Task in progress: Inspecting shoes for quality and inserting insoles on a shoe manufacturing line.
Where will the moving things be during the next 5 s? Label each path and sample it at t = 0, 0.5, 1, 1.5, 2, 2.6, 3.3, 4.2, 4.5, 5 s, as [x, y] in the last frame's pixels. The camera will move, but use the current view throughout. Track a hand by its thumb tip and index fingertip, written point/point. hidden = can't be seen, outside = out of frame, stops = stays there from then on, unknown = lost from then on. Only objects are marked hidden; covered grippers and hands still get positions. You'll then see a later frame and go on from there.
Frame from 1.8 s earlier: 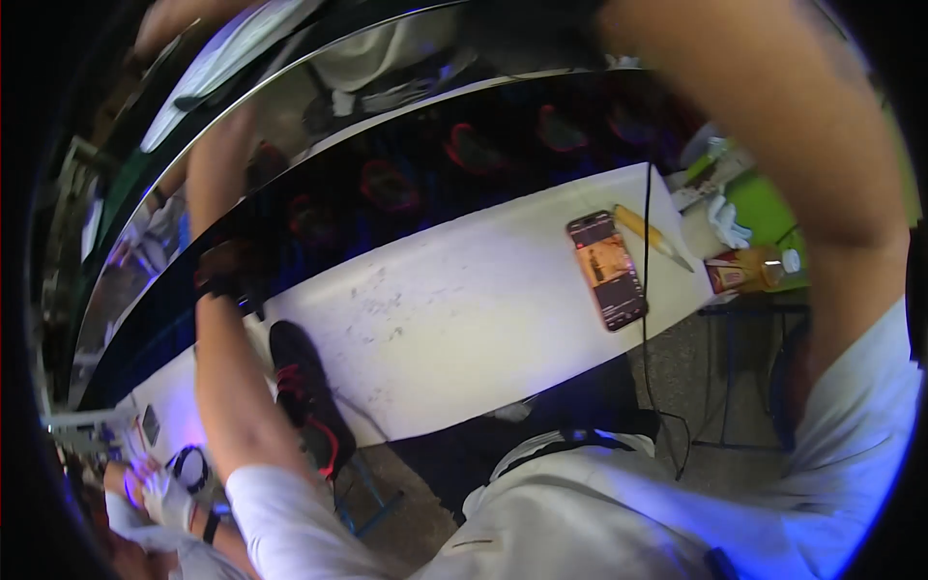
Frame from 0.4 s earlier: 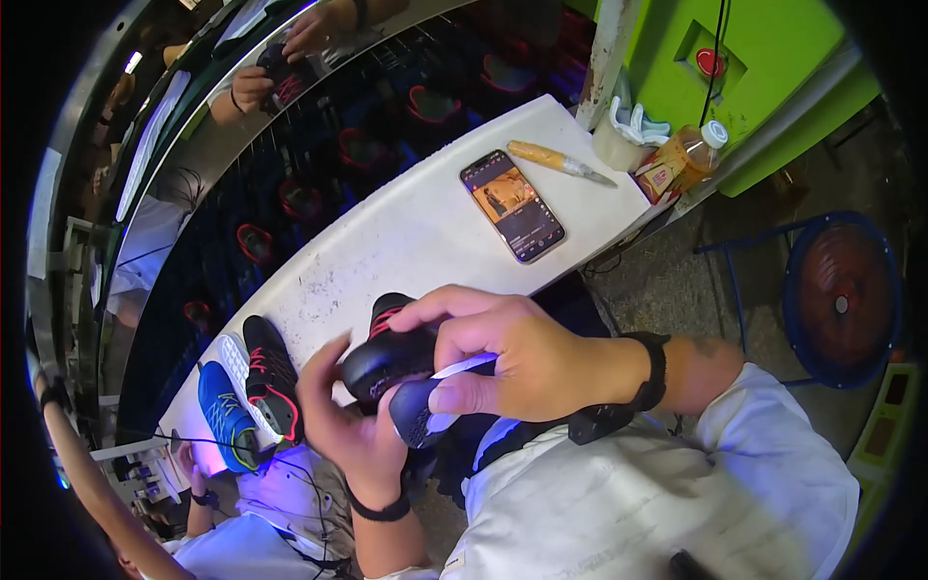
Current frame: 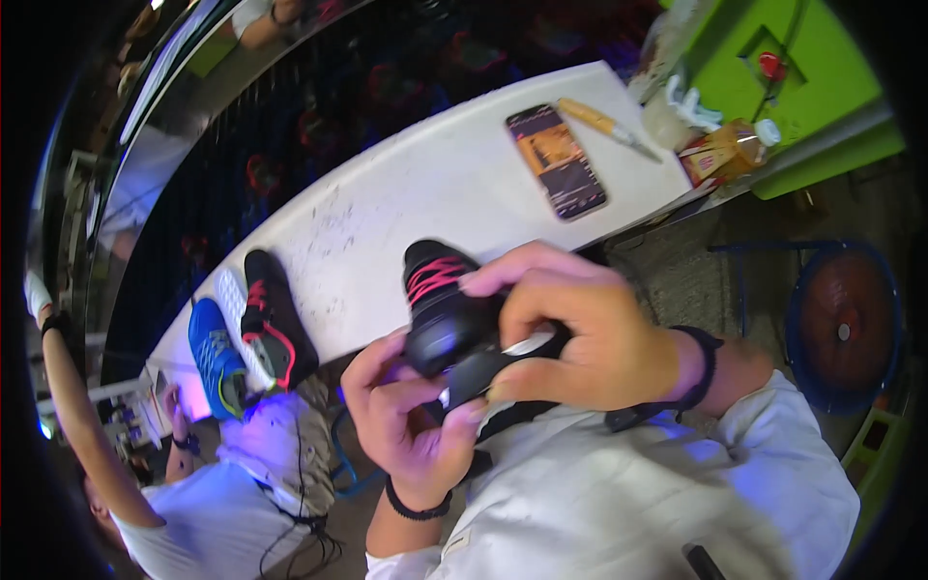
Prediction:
black sneaker upper with red laces: [447, 312] [471, 340] [487, 314] [523, 254] [529, 231] [416, 354] [439, 351] [432, 327] [425, 327] [383, 335]
white shoe sole: [496, 365] [521, 414] [533, 393] [568, 297] [576, 258] [441, 397] [485, 406] [459, 413] [460, 389] [405, 388]
left hand: [485, 399]/[431, 390] [524, 430]/[467, 428] [539, 403]/[484, 412] [542, 326]/[511, 315] [561, 287]/[531, 278] [415, 466]/[352, 414] [499, 448]/[411, 413] [497, 434]/[402, 363] [461, 423]/[405, 377] [398, 412]/[336, 353]
right hand: [494, 396]/[520, 344] [528, 431]/[553, 373] [551, 388]/[538, 304] [611, 192]/[568, 234] [586, 243]/[587, 189] [485, 394]/[457, 340] [490, 418]/[494, 364] [478, 399]/[482, 377] [473, 373]/[476, 345] [425, 385]/[417, 350]

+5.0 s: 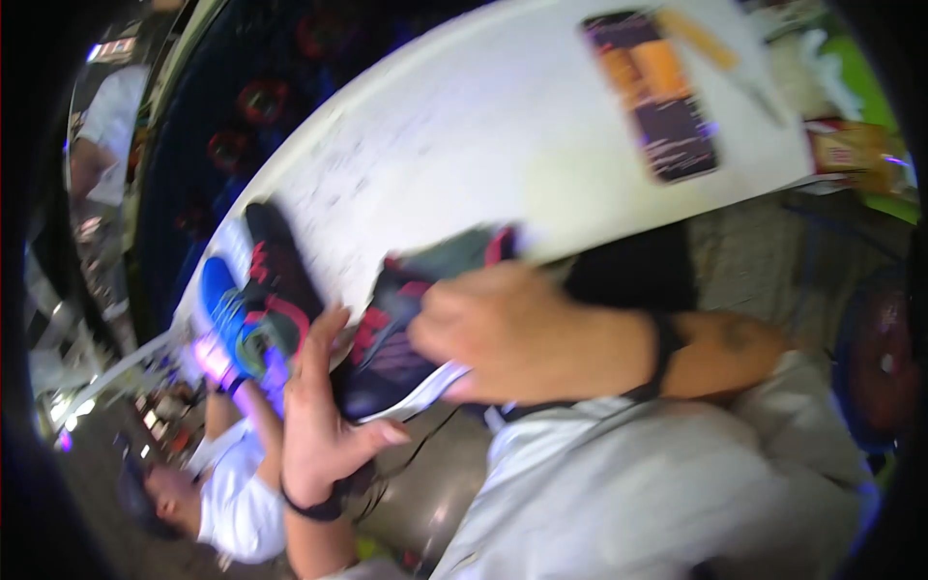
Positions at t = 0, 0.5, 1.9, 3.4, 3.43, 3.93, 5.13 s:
black sneaker upper with red laces: [406, 319] [327, 242] [347, 246] hidden hidden hidden hidden
white shoe sole: [432, 389] [455, 264] [394, 193] hidden hidden hidden hidden
black sneaker upper with red laces: hidden hidden hidden hidden hidden [398, 258] [480, 370]
left hand: [422, 422]/[351, 337] [432, 361]/[274, 224] [460, 279]/[312, 234] [251, 113]/[246, 123] [246, 113]/[244, 116] [331, 248]/[328, 223] [553, 491]/[480, 427]
right hand: [457, 380]/[448, 347] [302, 355]/[337, 94] [214, 211]/[222, 63] unknown

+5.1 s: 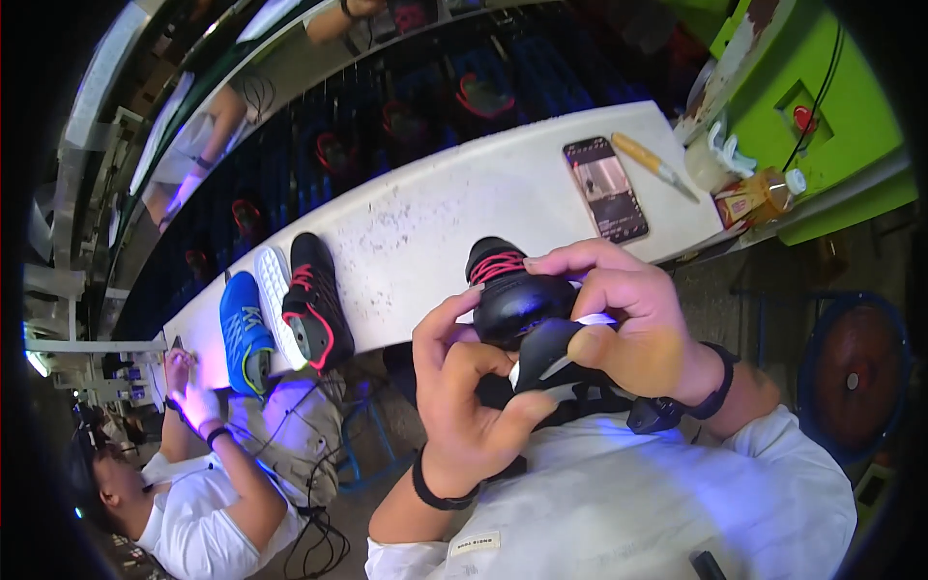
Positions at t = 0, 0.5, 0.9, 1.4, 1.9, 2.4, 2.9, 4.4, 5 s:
black sneaker upper with red laces: [513, 293] [525, 336] [528, 332] [549, 288] [566, 279] [490, 347] [489, 347] [481, 232] [378, 293]
white shoe sole: [554, 352] [563, 415] [574, 417] [600, 348] [588, 337] [510, 410] [517, 407] [561, 219] [418, 238]
left hand: [557, 392]/[502, 359] [559, 428]/[508, 418] [561, 415]/[514, 413] [600, 353]/[555, 340] [601, 350]/[541, 328] [514, 466]/[438, 397] [521, 428]/[463, 382] [511, 306]/[403, 187] [398, 320]/[362, 275]
right hand: [560, 362]/[580, 332] [564, 427]/[593, 377] [578, 422]/[579, 345] [647, 269]/[595, 299] [677, 263]/[581, 280] [523, 415]/[541, 370] [520, 411]/[538, 357] [588, 101]/[505, 121] [406, 278]/[370, 224]

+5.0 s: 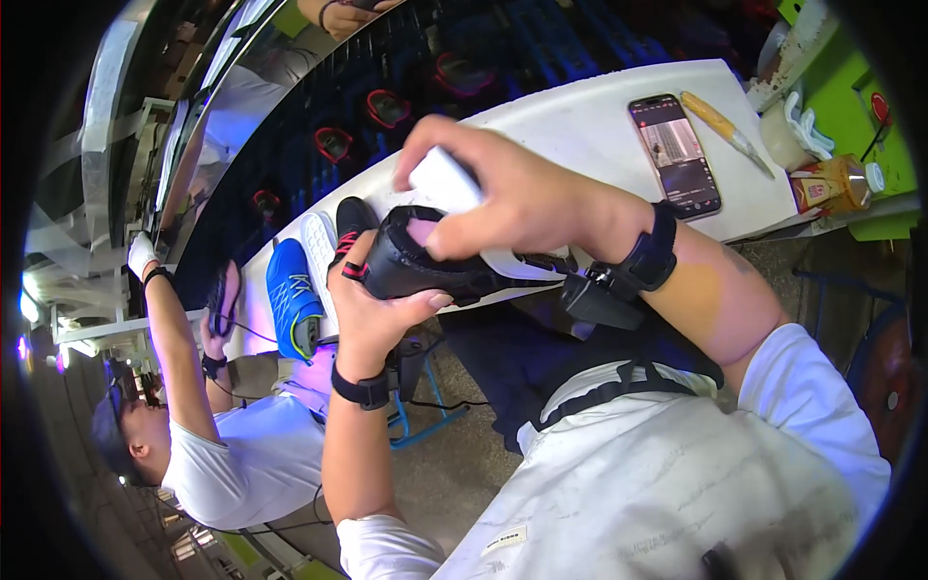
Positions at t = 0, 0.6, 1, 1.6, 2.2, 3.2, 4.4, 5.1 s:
black sneaker upper with red laces: [420, 264] [438, 274] [513, 178] [470, 325] [477, 311] hidden hidden hidden
white shoe sole: [464, 203] [468, 232] [561, 161] [495, 362] [497, 351] hidden hidden hidden
black sneaker upper with red laces: [352, 229] [352, 229] [352, 229] [352, 229] [352, 229] [345, 268] [412, 244] [515, 296]
white shoe sole: hidden hidden hidden hidden hidden [255, 6] [586, 273] [569, 379]
left hand: [443, 293]/[407, 243] [489, 306]/[429, 248] [529, 214]/[461, 172] [485, 392]/[422, 340] [474, 375]/[417, 336] [391, 298]/[358, 297] [499, 278]/[450, 233] [572, 406]/[522, 384]
right hand: [449, 250]/[407, 189] [495, 289]/[401, 176] [505, 109]/[471, 65] [537, 345]/[516, 270] [540, 346]/[504, 245] unknown

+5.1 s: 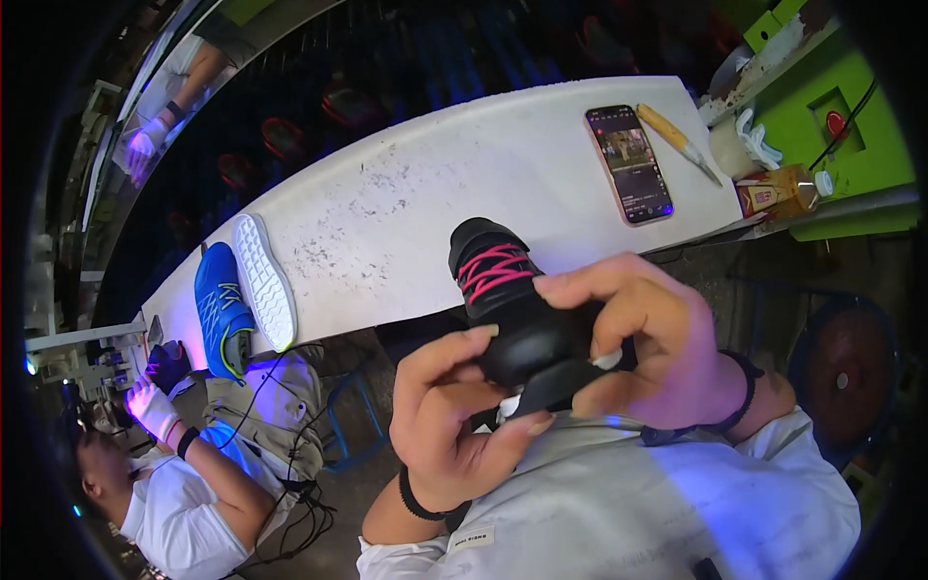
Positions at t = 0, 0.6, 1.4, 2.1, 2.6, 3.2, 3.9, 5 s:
black sneaker upper with red laces: [510, 302] [513, 305] [557, 252] [505, 321] [512, 312] [512, 280] [419, 291] [331, 281]
white shoe sole: [554, 386] [565, 399] [607, 326] [515, 394] [530, 388] [520, 368] [430, 349] [347, 258]
left hand: [551, 412]/[496, 394] [554, 413]/[499, 417] [613, 341]/[556, 325] [464, 476]/[396, 397] [512, 458]/[433, 396] [488, 426]/[448, 365] [404, 397]/[349, 318] [376, 330]/[308, 245]
right hand: [567, 420]/[604, 350] [574, 418]/[589, 330] [652, 305]/[612, 279] [509, 425]/[524, 377] [504, 417]/[521, 357] [508, 377]/[527, 360] [441, 375]/[437, 333] [363, 322]/[325, 240]

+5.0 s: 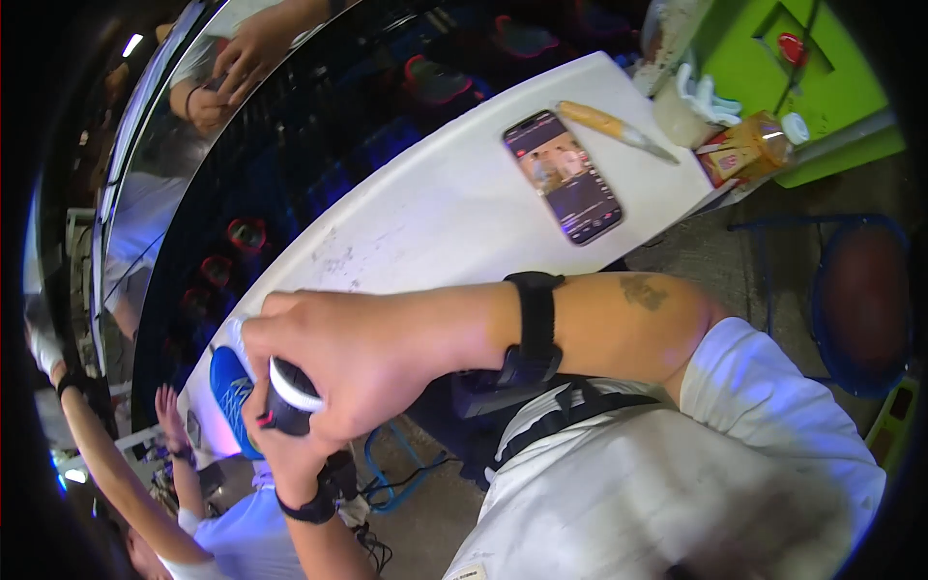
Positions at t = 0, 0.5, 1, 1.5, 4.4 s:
black sneaker upper with red laces: [286, 412] [315, 404] [344, 341] [339, 408] hidden
white shoe sole: [294, 386] [336, 327] [366, 299] [375, 440] hidden
left hand: [349, 420]/[279, 355] [349, 426]/[309, 372] [400, 369]/[323, 321] [326, 468]/[290, 395] [173, 284]/[176, 274]
right hand: [322, 432]/[275, 374] [346, 377]/[275, 288] [312, 334]/[269, 271] [416, 428]/[367, 348] unknown

